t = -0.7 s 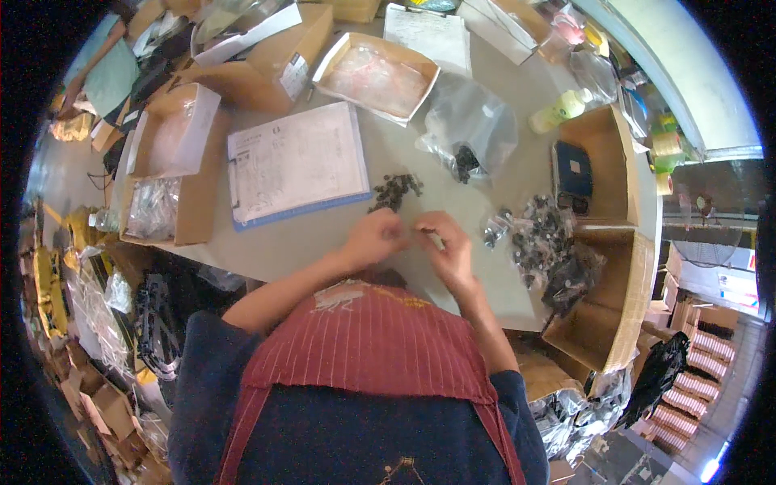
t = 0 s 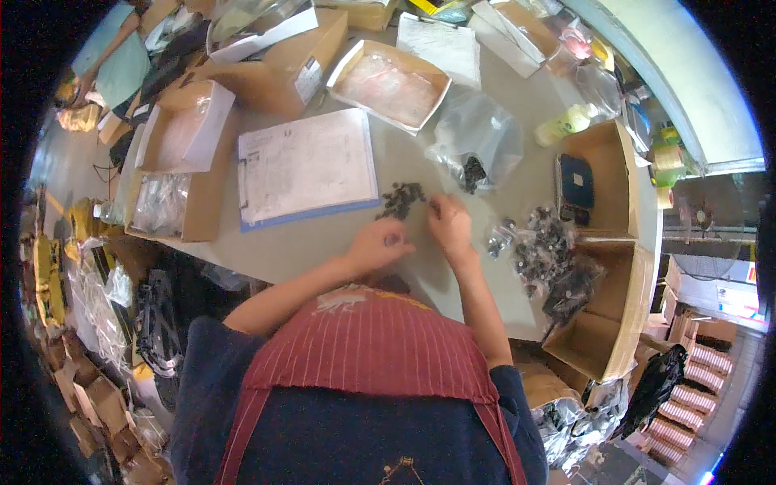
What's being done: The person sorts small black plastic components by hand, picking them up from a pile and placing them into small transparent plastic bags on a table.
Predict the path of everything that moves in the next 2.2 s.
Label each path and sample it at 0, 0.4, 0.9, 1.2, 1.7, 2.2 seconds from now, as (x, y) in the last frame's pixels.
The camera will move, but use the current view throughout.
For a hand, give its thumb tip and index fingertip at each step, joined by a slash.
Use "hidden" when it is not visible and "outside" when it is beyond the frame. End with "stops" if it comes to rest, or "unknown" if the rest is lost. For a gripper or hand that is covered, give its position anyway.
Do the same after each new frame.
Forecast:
right hand: (431, 211)/(433, 202) (408, 235)/(409, 220) (424, 212)/(427, 203) (414, 219)/(413, 205) (421, 219)/(424, 207) (409, 240)/(403, 230)

